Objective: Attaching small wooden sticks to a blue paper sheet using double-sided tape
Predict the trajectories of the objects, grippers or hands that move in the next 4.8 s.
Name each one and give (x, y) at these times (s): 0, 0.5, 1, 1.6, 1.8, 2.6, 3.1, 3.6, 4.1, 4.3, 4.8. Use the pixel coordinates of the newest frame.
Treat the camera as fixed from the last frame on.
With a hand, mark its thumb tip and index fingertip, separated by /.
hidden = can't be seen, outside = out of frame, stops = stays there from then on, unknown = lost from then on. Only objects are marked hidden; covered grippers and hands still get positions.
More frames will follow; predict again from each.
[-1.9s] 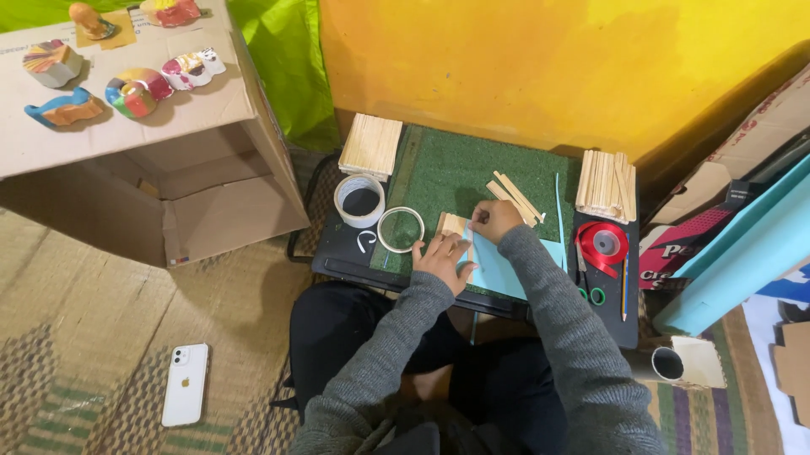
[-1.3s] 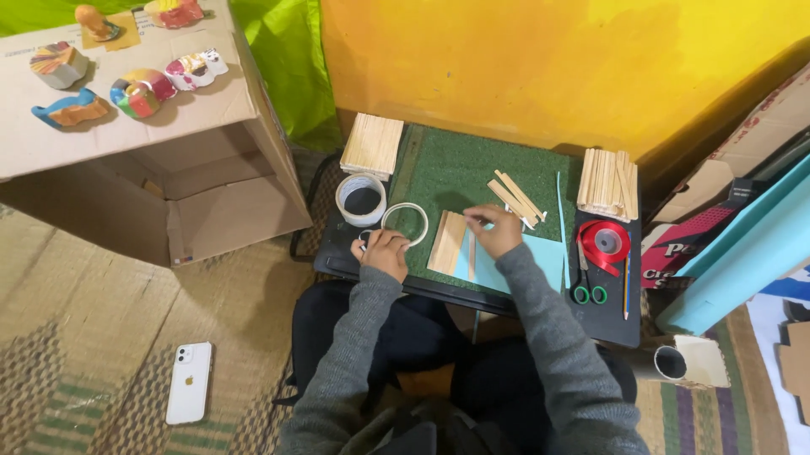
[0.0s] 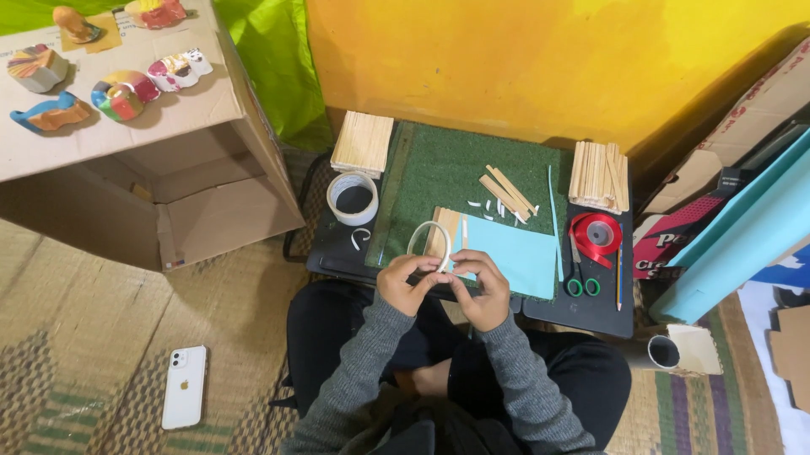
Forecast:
thin white double-sided tape roll: (429, 246) (433, 258) (434, 271) (435, 263) (396, 228) stops
left hand: (444, 275)/(436, 262) (447, 275)/(442, 273) (444, 290)/(443, 295) (433, 281)/(434, 286) (414, 249)/(413, 248) (460, 275)/(459, 272) (467, 278)/(461, 279) stops
right hand: (448, 272)/(455, 270) (458, 270)/(462, 276) (447, 293)/(465, 294) (477, 297)/(503, 296) (491, 273)/(515, 253) (473, 263)/(468, 245) (470, 266)/(467, 247) (471, 267)/(469, 251) (469, 268)/(472, 251) (468, 270)/(473, 249) (466, 269)/(462, 229)

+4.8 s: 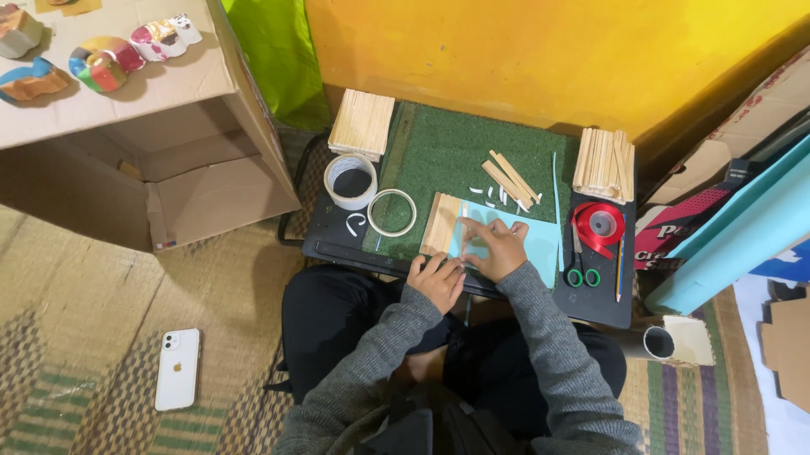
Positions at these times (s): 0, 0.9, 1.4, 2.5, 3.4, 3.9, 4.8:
left hand: (466, 271)/(461, 268) (466, 270)/(461, 267) (467, 268)/(461, 266) (464, 269)/(460, 267) (466, 267)/(461, 268) (456, 237)/(449, 241) (466, 234)/(471, 227)
right hand: (465, 260)/(462, 218) (464, 248)/(468, 234) (469, 241)/(466, 244) (472, 240)/(465, 241) (477, 235)/(480, 227) (466, 244)/(470, 234) (475, 233)/(480, 227)

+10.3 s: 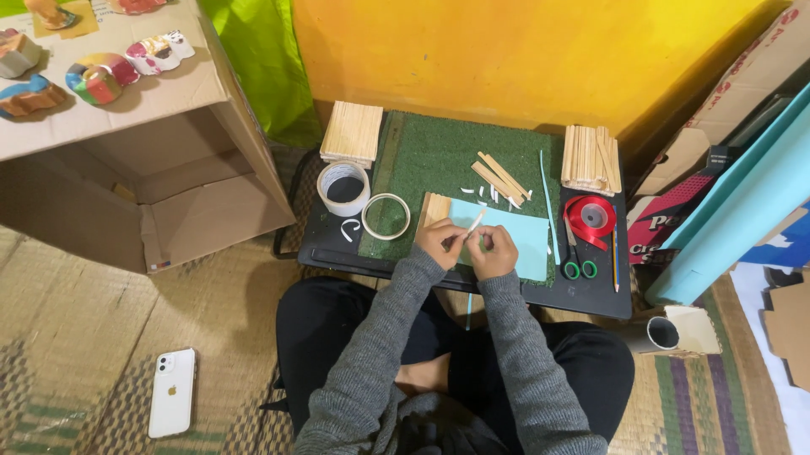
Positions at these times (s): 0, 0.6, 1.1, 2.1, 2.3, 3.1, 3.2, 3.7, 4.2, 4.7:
small wooden stick: (470, 230) (472, 231) (471, 231) (466, 225) (464, 224) (453, 222) stops
left hand: (461, 233)/(471, 234) (462, 233)/(473, 238) (463, 235)/(471, 238) (458, 231)/(463, 233) (457, 230)/(463, 233) (450, 223)/(453, 221) (449, 223)/(450, 218) (451, 223)/(451, 223) (451, 225)/(450, 228) (451, 226)/(451, 232)
right hand: (476, 230)/(478, 235) (473, 231)/(475, 235) (479, 231)/(482, 235) (485, 222)/(484, 224) (503, 221)/(502, 222) (508, 216)/(505, 198) (486, 221)/(490, 212) (459, 236)/(459, 229) stops

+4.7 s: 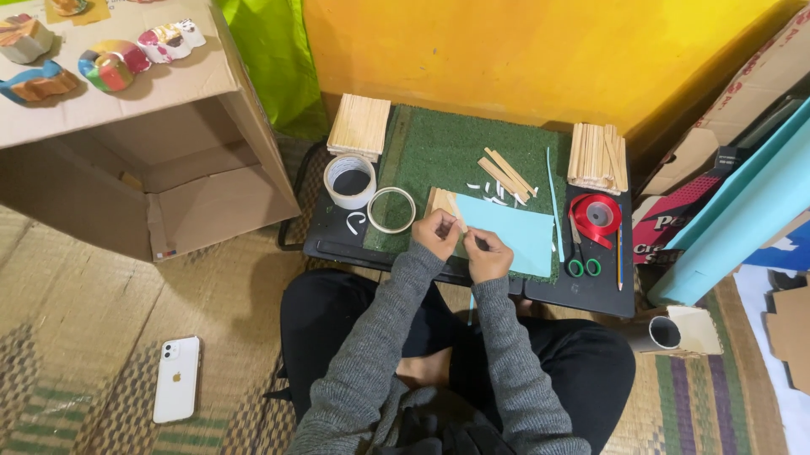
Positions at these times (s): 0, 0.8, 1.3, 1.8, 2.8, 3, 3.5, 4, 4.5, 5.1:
left hand: (457, 222)/(457, 227) (458, 223)/(458, 224) (461, 227)/(462, 230) (455, 222)/(457, 225) (448, 216)/(450, 216) (441, 211)/(442, 211) (444, 213)/(443, 211) (447, 214)/(446, 213) (454, 214)/(454, 209) (455, 217)/(455, 213)
right hand: (468, 234)/(470, 229) (468, 231)/(469, 228) (470, 235)/(472, 240) (470, 233)/(472, 236) (479, 237)/(481, 241) (488, 237)/(489, 237) (540, 186)/(547, 189) (481, 220)/(483, 213) (466, 232)/(465, 228) (458, 235)/(474, 233)

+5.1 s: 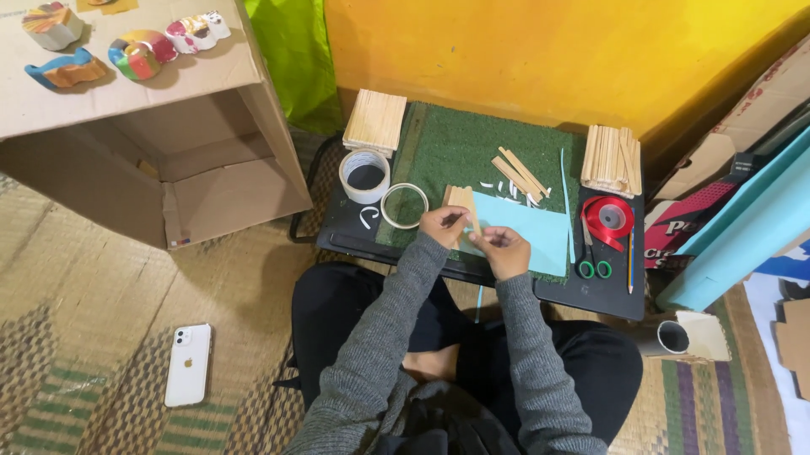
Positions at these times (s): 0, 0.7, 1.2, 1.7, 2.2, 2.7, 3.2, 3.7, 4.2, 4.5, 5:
left hand: (467, 217)/(468, 212) (467, 218)/(470, 213) (452, 221)/(456, 217) (449, 222)/(456, 220) stops
right hand: (470, 235)/(486, 234) (480, 225)/(479, 223) (486, 215)/(484, 214) (480, 221)/(479, 220) (482, 221)/(478, 221) (479, 221)/(480, 220) (478, 221)/(481, 221) (477, 222)/(480, 223) (475, 221)/(478, 224) (495, 208)/(483, 200) (480, 233)/(468, 213)

